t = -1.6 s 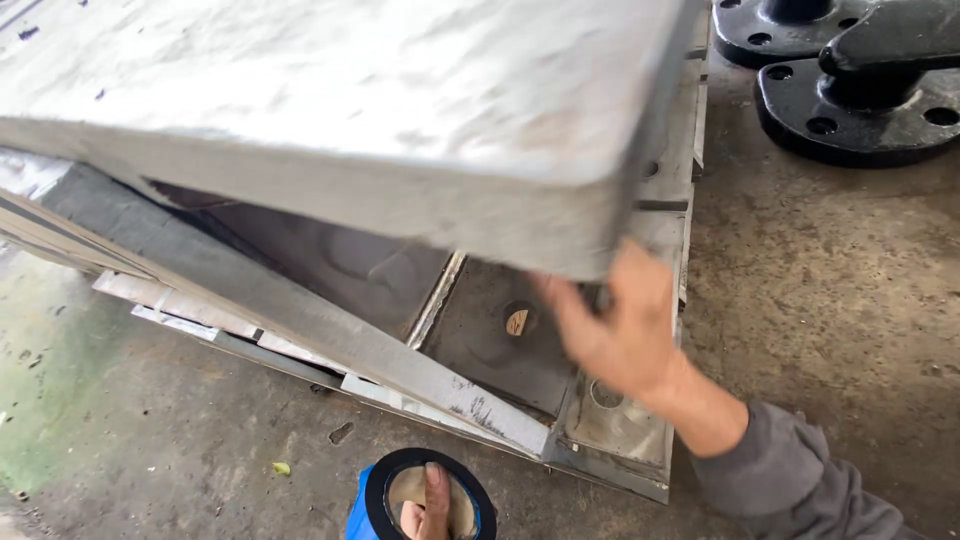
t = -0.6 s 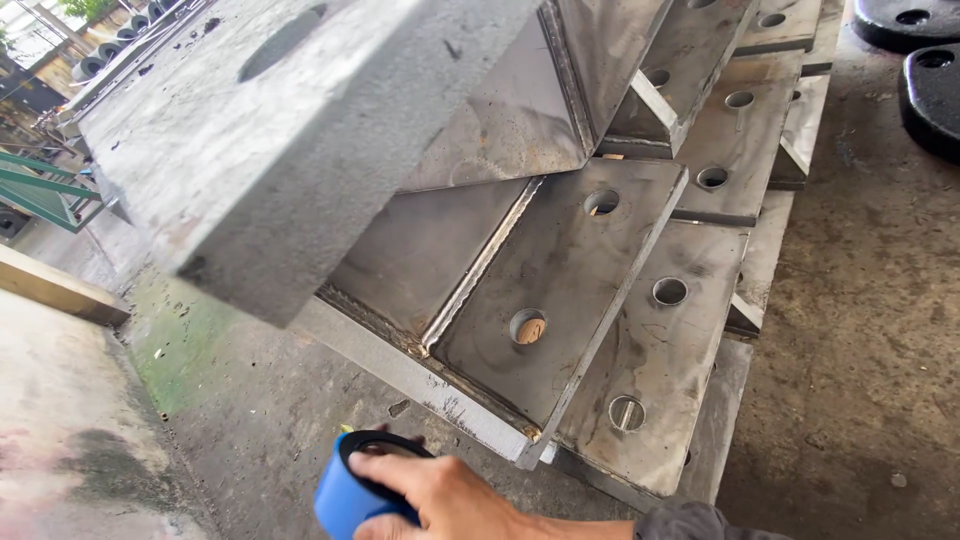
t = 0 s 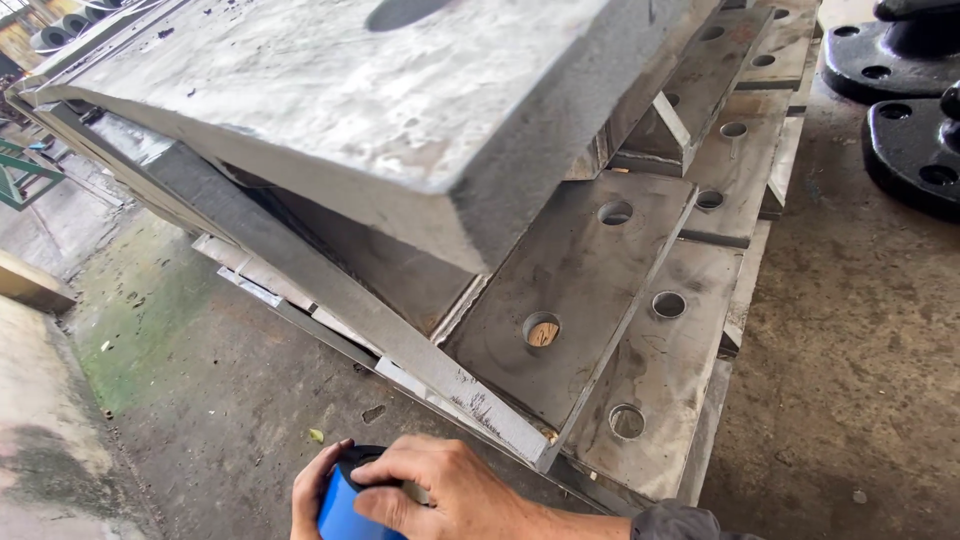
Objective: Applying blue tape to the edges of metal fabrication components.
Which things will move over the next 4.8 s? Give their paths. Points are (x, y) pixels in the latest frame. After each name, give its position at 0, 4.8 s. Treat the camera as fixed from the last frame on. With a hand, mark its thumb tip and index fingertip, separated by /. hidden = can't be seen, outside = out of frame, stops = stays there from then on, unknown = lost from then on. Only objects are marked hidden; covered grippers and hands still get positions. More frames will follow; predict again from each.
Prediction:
roll of blue tape: (363, 498) (326, 506)
left hand: (355, 488)/(332, 453) (330, 483)/(385, 462)
right hand: (362, 513)/(361, 474) (541, 286)/(520, 250)

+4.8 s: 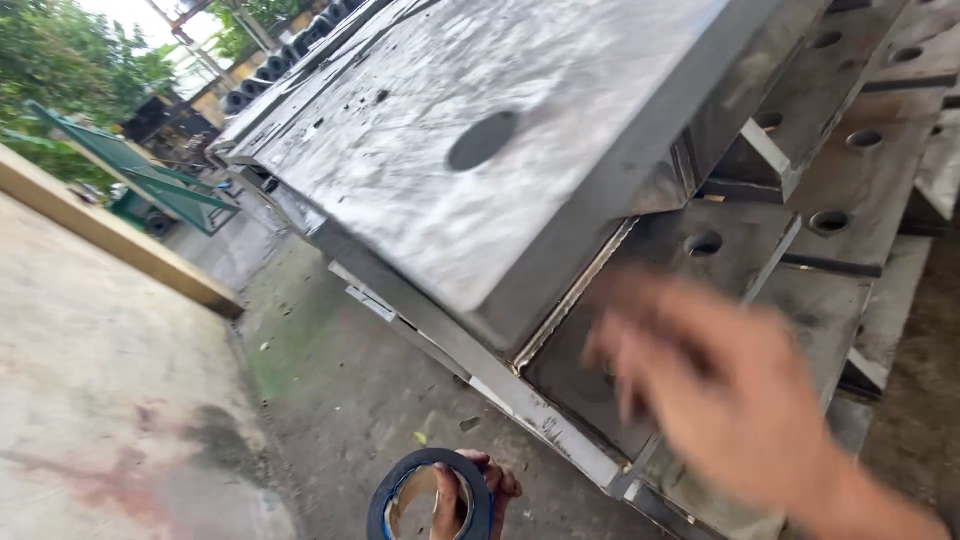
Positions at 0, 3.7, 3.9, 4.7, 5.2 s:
roll of blue tape: (430, 499) (437, 475) (439, 472) (475, 485) (460, 491)
left hand: (434, 479)/(481, 468) (450, 473)/(478, 463) (459, 456)/(483, 466) unknown
right hand: (616, 320)/(597, 287) (494, 518)/(476, 476) (497, 510)/(477, 468) outside/(477, 474) outside/(476, 502)

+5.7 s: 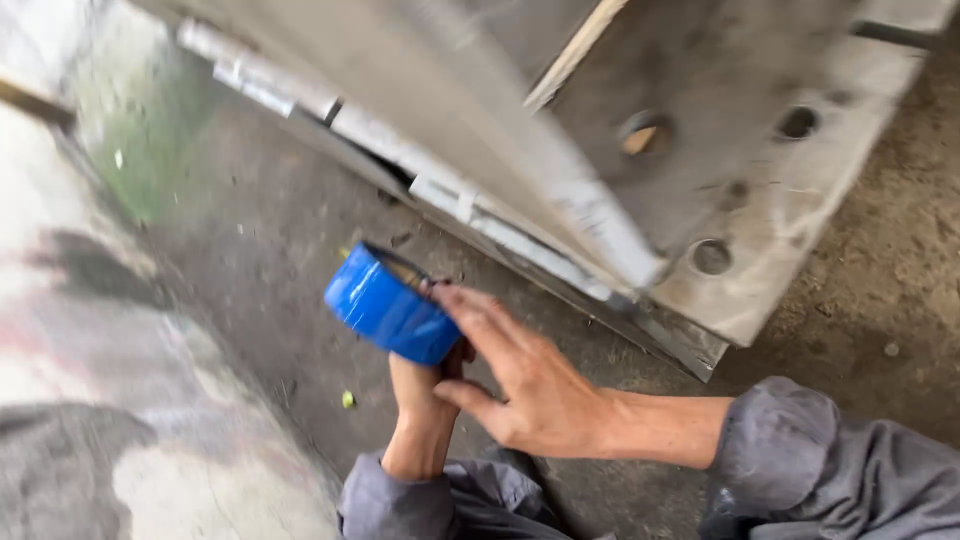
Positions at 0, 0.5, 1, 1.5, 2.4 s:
roll of blue tape: (393, 305) (412, 330) (441, 377) (427, 361) (445, 313)
left hand: (416, 307)/(438, 300) (439, 335)/(469, 324) (475, 390)/(505, 387) (468, 371)/(503, 356) (467, 328)/(507, 307)
right hand: (440, 408)/(435, 300) (424, 379)/(416, 309) (439, 405)/(433, 350) (415, 382)/(413, 328) (438, 357)/(439, 287)

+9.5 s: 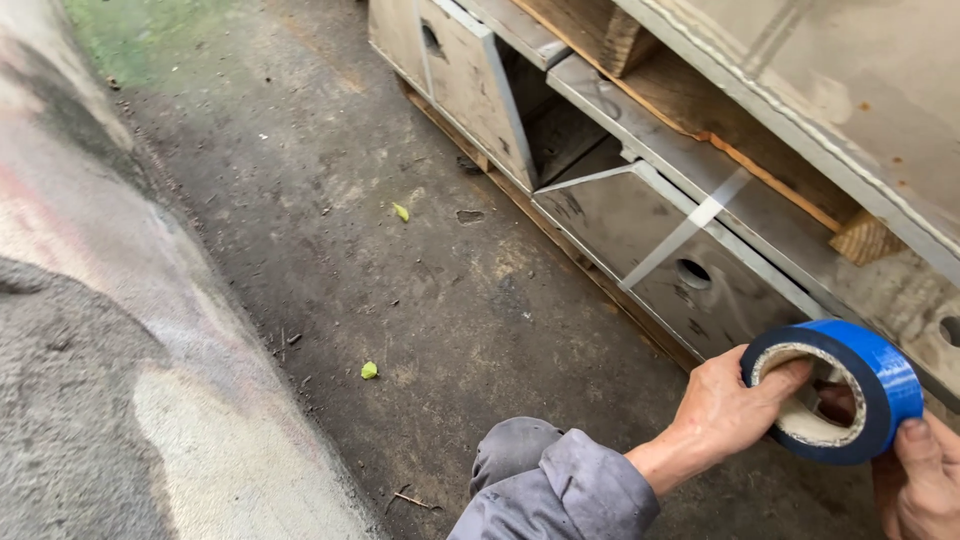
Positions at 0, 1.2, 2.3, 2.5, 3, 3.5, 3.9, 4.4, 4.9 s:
roll of blue tape: (830, 393) (838, 381) (817, 376) (816, 377) (827, 370) (800, 357) (787, 376) (791, 373) (807, 352)
left hand: (805, 367)/(783, 364) (809, 357)/(796, 392) (789, 352)/(775, 387) (789, 353)/(776, 387) (792, 348)/(789, 383) (769, 346)/(786, 386) (763, 364)/(779, 397) (807, 366)/(813, 354) (855, 374)/(831, 343)
right hand: (909, 418)/(866, 400) outside outside outside outside outside outside outside outside

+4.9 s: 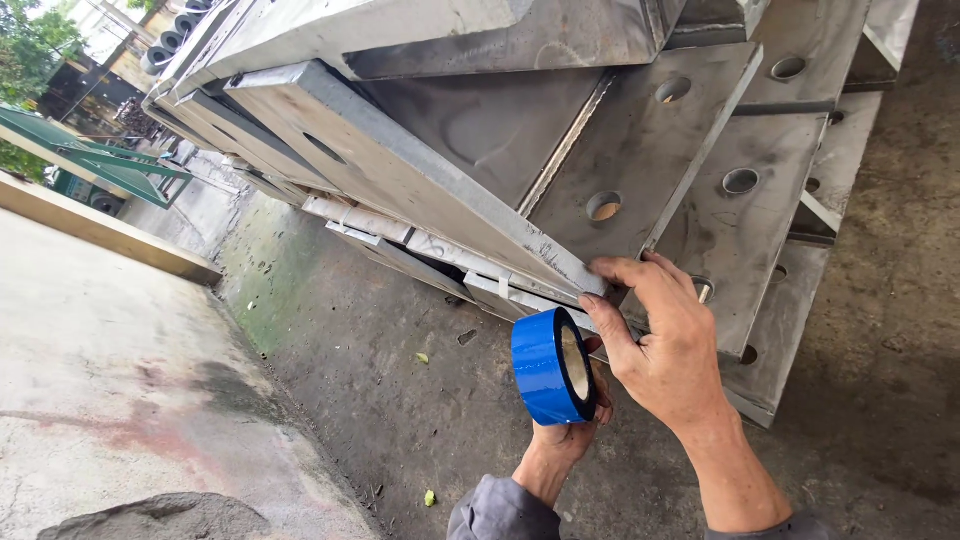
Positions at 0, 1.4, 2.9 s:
roll of blue tape: (554, 366) (465, 407) (572, 399)
left hand: (579, 370)/(598, 344) (471, 400)/(522, 380) (581, 391)/(621, 385)
right hand: (587, 299)/(600, 272) (699, 354)/(751, 326) (663, 399)/(711, 367)

